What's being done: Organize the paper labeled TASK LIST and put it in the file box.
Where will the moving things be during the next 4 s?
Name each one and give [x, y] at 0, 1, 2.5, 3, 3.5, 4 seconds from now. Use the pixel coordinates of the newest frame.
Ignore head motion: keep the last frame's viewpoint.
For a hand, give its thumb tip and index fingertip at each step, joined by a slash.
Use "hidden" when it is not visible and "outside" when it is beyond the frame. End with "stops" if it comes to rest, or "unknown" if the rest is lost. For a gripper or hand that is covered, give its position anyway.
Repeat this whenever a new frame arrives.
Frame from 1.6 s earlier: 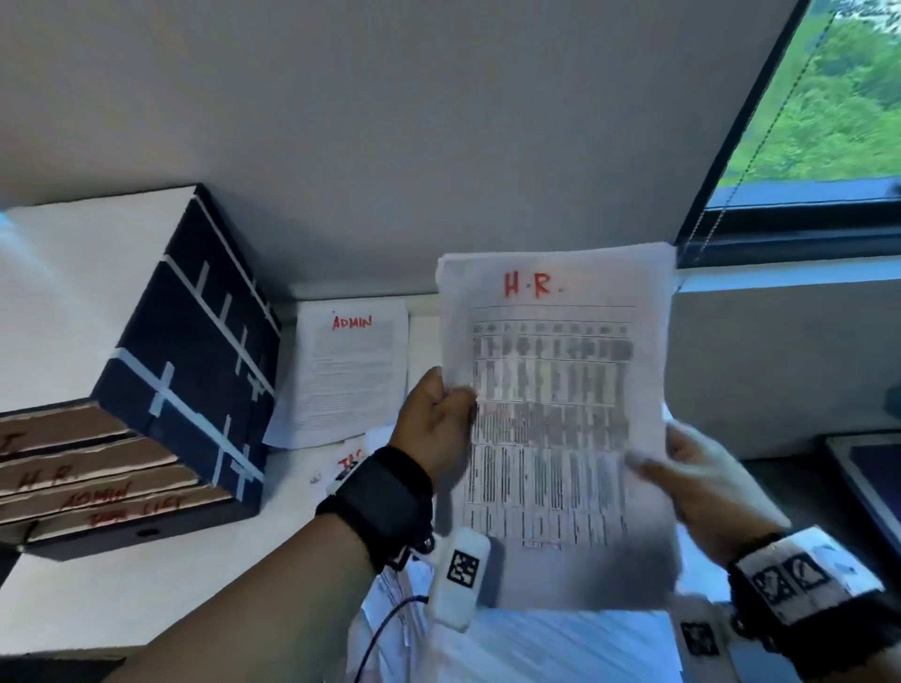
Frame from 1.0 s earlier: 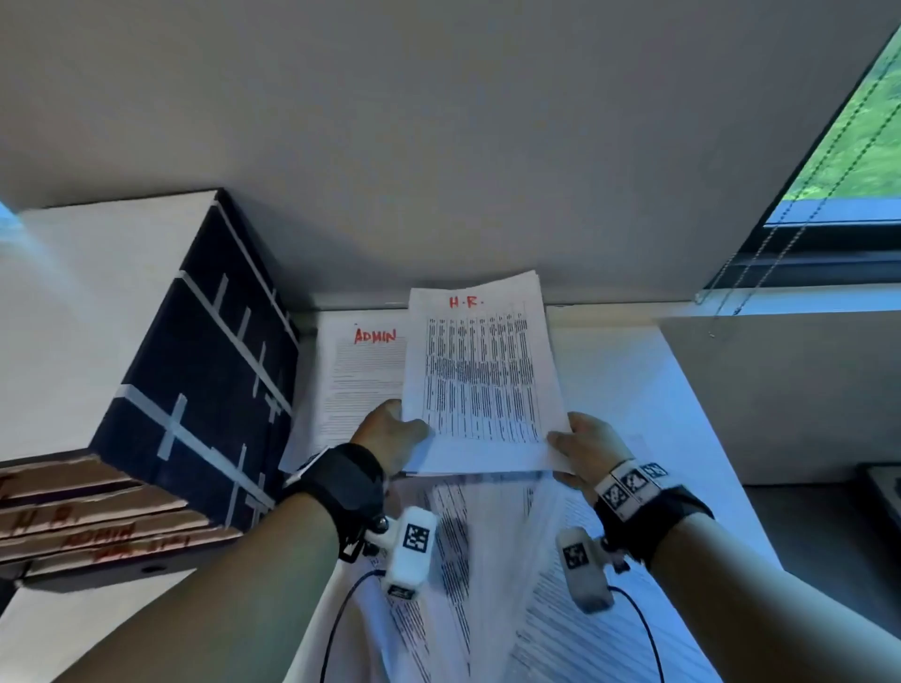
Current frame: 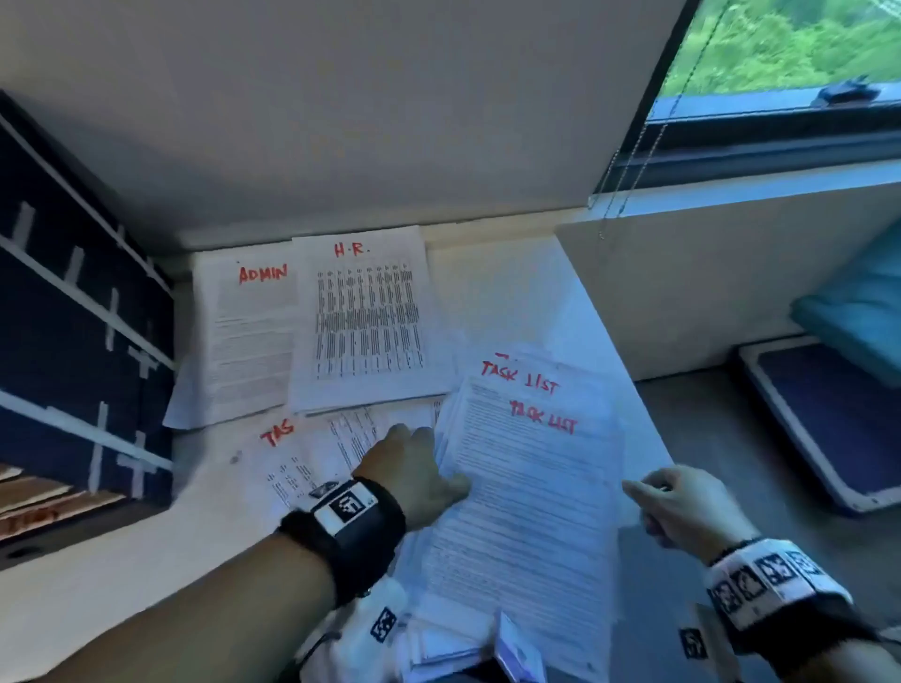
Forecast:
TASK LIST paper stack with text page on top: [524, 521] [566, 520] [619, 531] [599, 533] [581, 517] [619, 565]
left hand: [468, 478]/[430, 454] [473, 455]/[454, 453] [492, 449]/[462, 400] [459, 438]/[469, 422] [487, 464]/[484, 437] [493, 460]/[446, 406]
right hand: [625, 488]/[646, 516] [607, 468]/[613, 464] [673, 481]/[674, 467] [646, 461]/[627, 437] [616, 462]/[611, 432] [675, 492]/[669, 469]

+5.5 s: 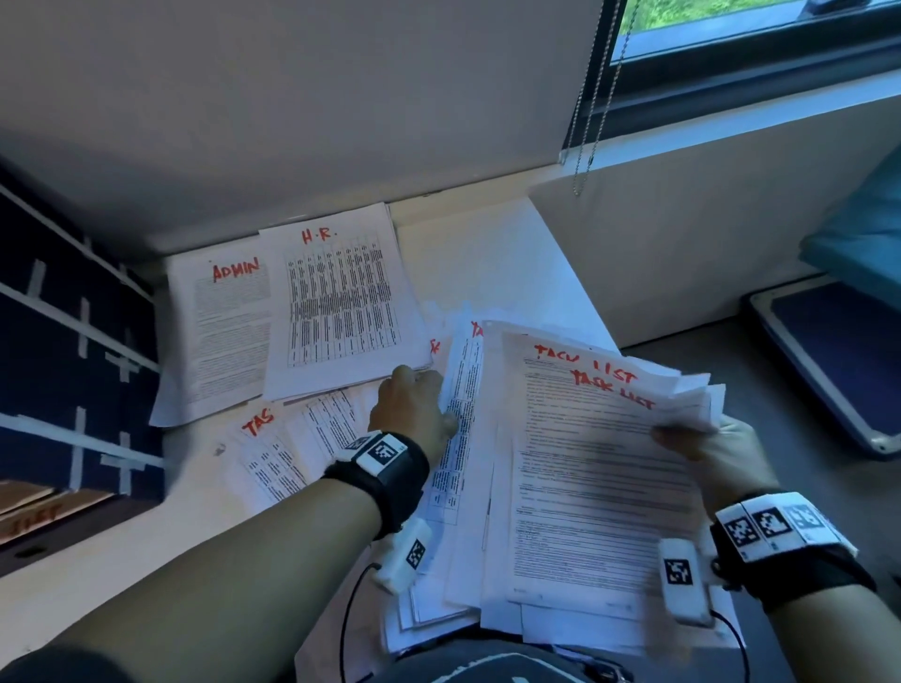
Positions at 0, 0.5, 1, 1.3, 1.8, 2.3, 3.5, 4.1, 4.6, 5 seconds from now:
TASK LIST paper stack with text page on top: [598, 486] [556, 510] [601, 483] [606, 486] [605, 505] [567, 468] [570, 489] [588, 460] [558, 485] [545, 492]
left hand: [447, 411]/[436, 395] [463, 444]/[466, 441] [462, 432]/[420, 398] [472, 431]/[418, 393] [471, 426]/[484, 420] [462, 414]/[451, 439] [455, 423]/[461, 408] [427, 423]/[375, 390] [420, 416]/[388, 396] [424, 414]/[379, 392]
right hand: [647, 434]/[652, 418] [628, 442]/[628, 413] [662, 431]/[671, 415] [666, 436]/[677, 422] [680, 444]/[676, 408] [619, 423]/[624, 395] [634, 444]/[634, 427] [648, 417]/[655, 396] [601, 435]/[597, 411] [597, 434]/[594, 426]

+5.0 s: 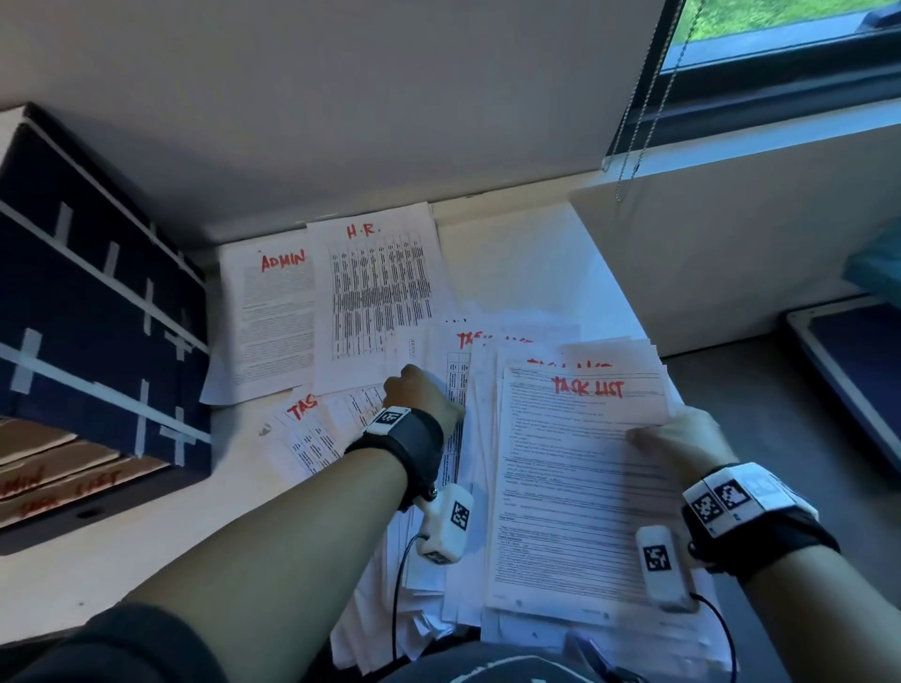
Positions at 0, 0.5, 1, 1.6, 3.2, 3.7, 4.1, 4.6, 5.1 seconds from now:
TASK LIST paper stack with text page on top: [580, 493] [587, 497] [605, 495] [603, 504] [554, 488] [554, 503] [549, 510] [577, 492] [574, 513]
left hand: [462, 409]/[418, 385] [463, 410]/[422, 391] [464, 402]/[427, 381] [459, 376]/[433, 332] [424, 378]/[417, 369] [400, 397]/[417, 366] [400, 403]/[424, 381] [436, 377]/[437, 392] [444, 387]/[422, 391]
right hand: [636, 439]/[633, 431] [657, 446]/[648, 438] [673, 452]/[666, 445] [660, 450]/[651, 437] [604, 416]/[608, 399] [608, 459]/[618, 450] unknown

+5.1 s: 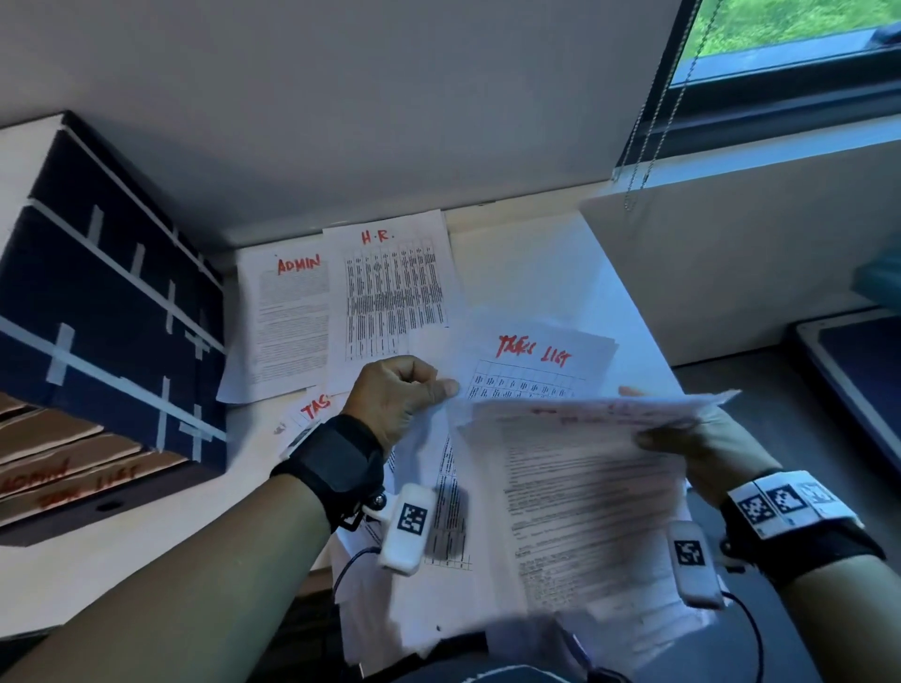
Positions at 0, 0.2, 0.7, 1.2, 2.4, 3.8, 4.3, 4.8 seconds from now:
TASK LIST paper stack with text page on top: [584, 514] [562, 488] [565, 481] [566, 489] [527, 253] [504, 331] [508, 315] [501, 332]
left hand: [458, 388]/[436, 391] [459, 400]/[439, 401] [427, 378]/[424, 385] [425, 381]/[419, 374] [415, 258]/[422, 226] [418, 340]/[419, 311] [424, 358]/[431, 324] [484, 249]/[495, 245]
right hand: [629, 448]/[618, 396] [615, 424]/[602, 392] [619, 420]/[634, 418] [626, 435]/[634, 417] [605, 278]/[627, 264] [566, 356]/[579, 334] [561, 358]/[565, 337] [532, 297]/[543, 252]

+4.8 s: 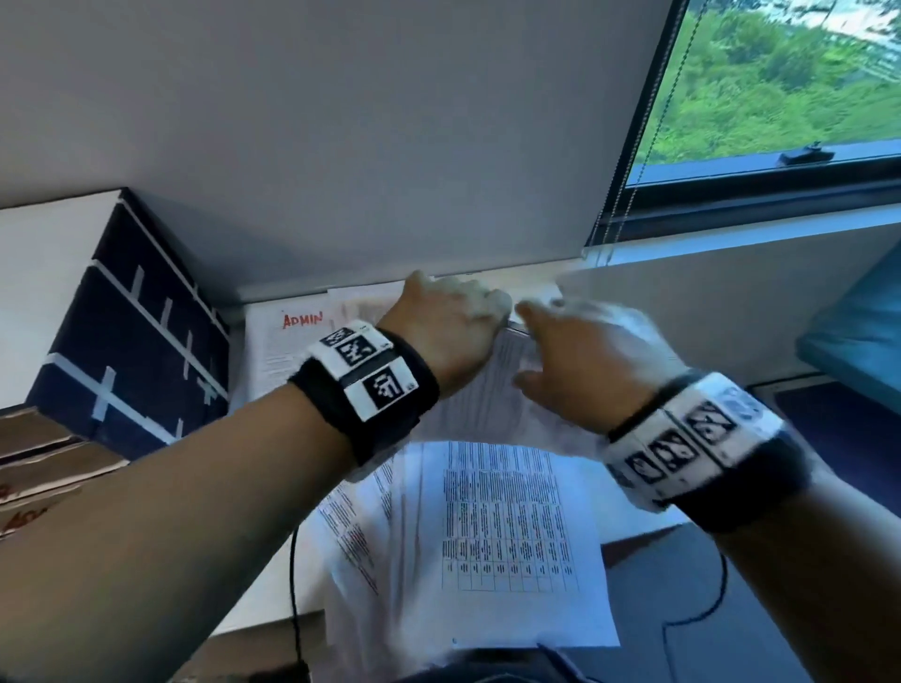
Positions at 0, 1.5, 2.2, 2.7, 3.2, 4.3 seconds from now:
TASK LIST paper stack with text page on top: [493, 383] [516, 371] [452, 308] [501, 378] [476, 373] [457, 346]
left hand: [480, 316]/[488, 313] [456, 372]/[450, 344] [433, 377]/[436, 371] [435, 430]/[419, 443] [388, 362]/[385, 372] [417, 448]/[406, 421]
right hand: [518, 355]/[526, 320] [566, 391]/[579, 365] [569, 410]/[575, 404] [586, 350]/[585, 359] [605, 302]/[623, 260] [514, 350]/[531, 344]

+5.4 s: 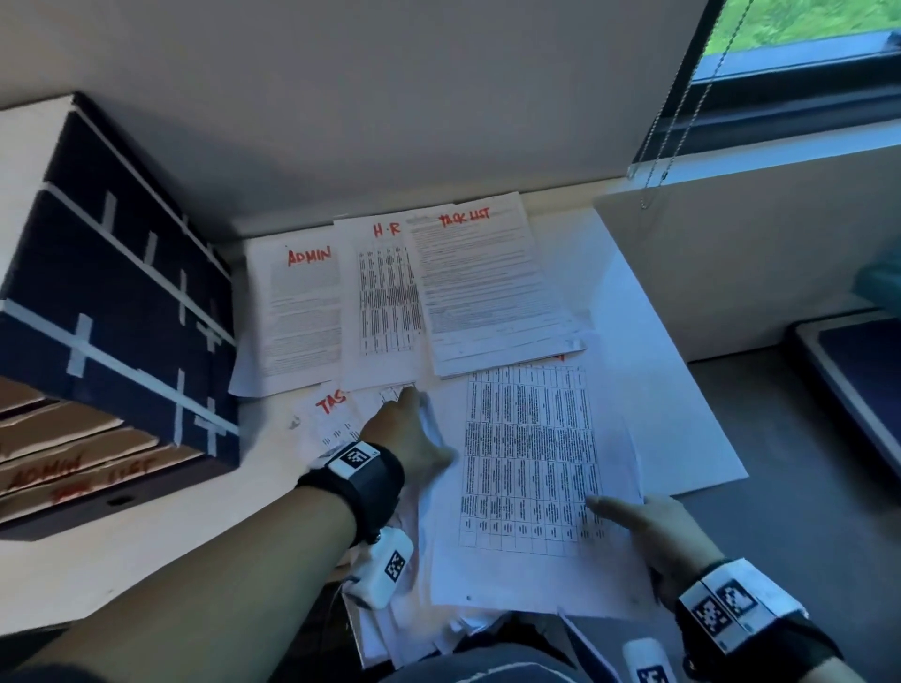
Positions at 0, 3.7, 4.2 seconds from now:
TASK LIST sheets with printed table on top: [532, 458] hidden [657, 481]

